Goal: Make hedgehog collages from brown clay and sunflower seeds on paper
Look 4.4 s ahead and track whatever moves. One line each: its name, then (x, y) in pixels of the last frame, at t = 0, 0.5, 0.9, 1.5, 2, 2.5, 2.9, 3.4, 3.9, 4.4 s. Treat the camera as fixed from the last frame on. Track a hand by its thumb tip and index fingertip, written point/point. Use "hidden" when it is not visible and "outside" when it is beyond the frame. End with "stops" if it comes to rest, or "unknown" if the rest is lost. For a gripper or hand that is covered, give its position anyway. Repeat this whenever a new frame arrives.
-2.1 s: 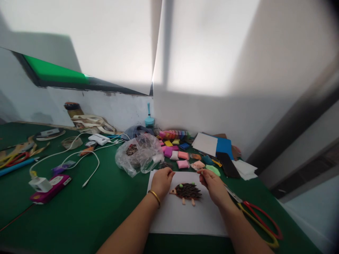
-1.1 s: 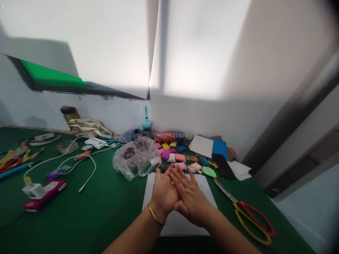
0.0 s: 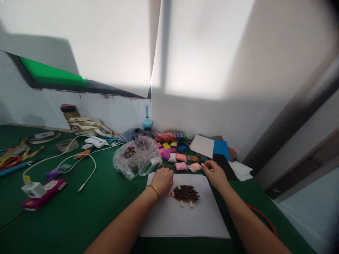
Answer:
small green clay ball: hidden hidden hidden hidden hidden (196, 184) (198, 190) (196, 193) stops
left hand: (172, 177)/(173, 179) (189, 173)/(191, 174) (193, 179)/(191, 174) (168, 166)/(170, 167) (179, 175)/(178, 179) (168, 167)/(173, 173) (165, 166)/(168, 172) stops
right hand: (203, 166)/(202, 166) (191, 173)/(186, 169) (192, 177)/(189, 174) (202, 174)/(197, 171) (183, 184)/(179, 177) (196, 185)/(195, 182) (200, 191)/(197, 189) (200, 195)/(197, 193) (199, 196)/(197, 196) (203, 186)/(200, 185)

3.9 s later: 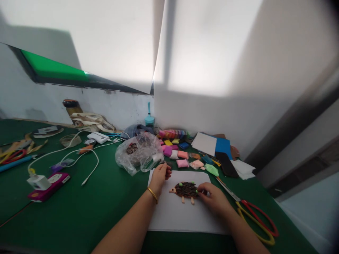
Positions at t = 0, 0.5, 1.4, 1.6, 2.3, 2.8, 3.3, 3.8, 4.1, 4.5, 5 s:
left hand: (167, 163)/(170, 168) (167, 162)/(170, 168) (174, 167)/(174, 169) (187, 180)/(187, 174) (174, 170)/(174, 170) (170, 161)/(179, 160) (183, 168)/(186, 165) (161, 162)/(164, 166) (162, 163)/(165, 166) (162, 163)/(165, 167) (164, 166)/(164, 165)
right hand: (200, 193)/(198, 193) (205, 183)/(202, 182) (198, 169)/(197, 168) (188, 178)/(185, 177) (204, 166)/(203, 165) (189, 175)/(184, 170) (189, 184)/(187, 163) (196, 181)/(194, 180) (194, 182)/(193, 182) (193, 183)/(193, 183) (194, 180)/(193, 180)

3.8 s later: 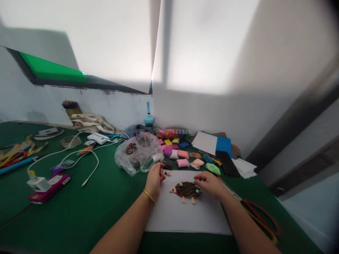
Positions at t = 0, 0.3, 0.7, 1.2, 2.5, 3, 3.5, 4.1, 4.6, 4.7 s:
left hand: (160, 163)/(163, 166) (161, 163)/(164, 166) (161, 163)/(164, 167) (163, 166)/(163, 165) (187, 186)/(189, 184) (190, 188)/(192, 187) (191, 186)/(194, 184) (169, 175)/(169, 170) (179, 173)/(181, 172) (183, 177)/(186, 173)
right hand: (195, 181)/(193, 179) (194, 182)/(193, 181) (193, 182)/(193, 182) (193, 179)/(193, 179) (202, 172)/(200, 174) (202, 172)/(199, 174) (202, 172)/(199, 174) (203, 173)/(200, 175) (189, 174)/(186, 169) (184, 175)/(181, 172)

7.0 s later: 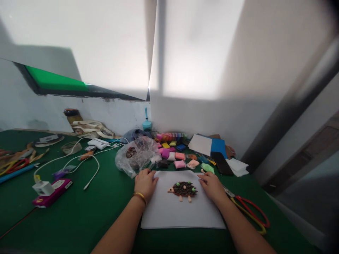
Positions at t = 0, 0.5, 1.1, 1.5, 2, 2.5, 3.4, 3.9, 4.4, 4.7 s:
paper sheet with hedgehog collage: (183, 198) (184, 196) (182, 197) (185, 200) (170, 207) (186, 201) (192, 199) (196, 196) (220, 215) (210, 215)
red and yellow scissors: (243, 205) (243, 205) (243, 205) (243, 205) (243, 205) (243, 205) (243, 205) (243, 205) (243, 205) (240, 196)
left hand: (157, 178)/(156, 173) (156, 174)/(153, 168) (155, 172)/(154, 174) (157, 179)/(157, 180) (145, 181)/(143, 184) (159, 175)/(159, 177) (161, 177)/(161, 171) (167, 183)/(169, 179) (182, 206)/(184, 205) (172, 206)/(175, 203)
right hand: (201, 179)/(198, 176) (203, 176)/(203, 167) (201, 181)/(202, 184) (205, 184)/(206, 187) (197, 193)/(201, 197) (208, 188)/(207, 192) (215, 195)/(209, 191) (221, 195)/(216, 190) (248, 192)/(245, 192) (244, 202)/(239, 199)

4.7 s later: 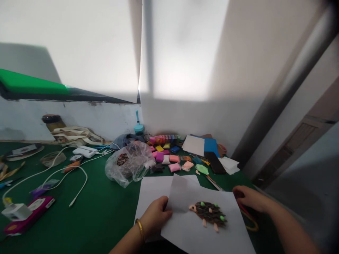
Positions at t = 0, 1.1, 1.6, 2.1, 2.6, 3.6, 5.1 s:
paper sheet with hedgehog collage: (208, 221) hidden (264, 222) (237, 222) (207, 214) (149, 217) hidden
red and yellow scissors: (236, 201) (198, 162) (183, 163) (191, 161) (202, 160) (216, 191) (221, 196)
right hand: (238, 200)/(233, 198) (200, 159)/(196, 157) (187, 158)/(184, 159) (192, 154)/(190, 155) (201, 154)/(200, 156) (210, 182)/(206, 179) (188, 190)/(180, 184)

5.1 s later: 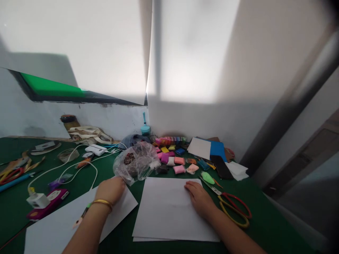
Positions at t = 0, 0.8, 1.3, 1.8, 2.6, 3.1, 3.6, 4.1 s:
red and yellow scissors: (227, 202) (227, 202) (227, 202) (232, 200) (240, 204) stops
stack of blank white paper: (172, 207) (172, 207) (176, 209) (182, 209) (178, 205) stops
dark brown clay packet: (163, 169) (163, 169) (163, 169) (163, 169) (171, 172) (178, 174) stops
right hand: (192, 192)/(184, 186) (192, 193)/(185, 186) (195, 192)/(188, 185) (230, 198)/(229, 189) (176, 182)/(176, 165) (183, 176)/(181, 170) (183, 177)/(180, 171) (180, 181)/(178, 169)

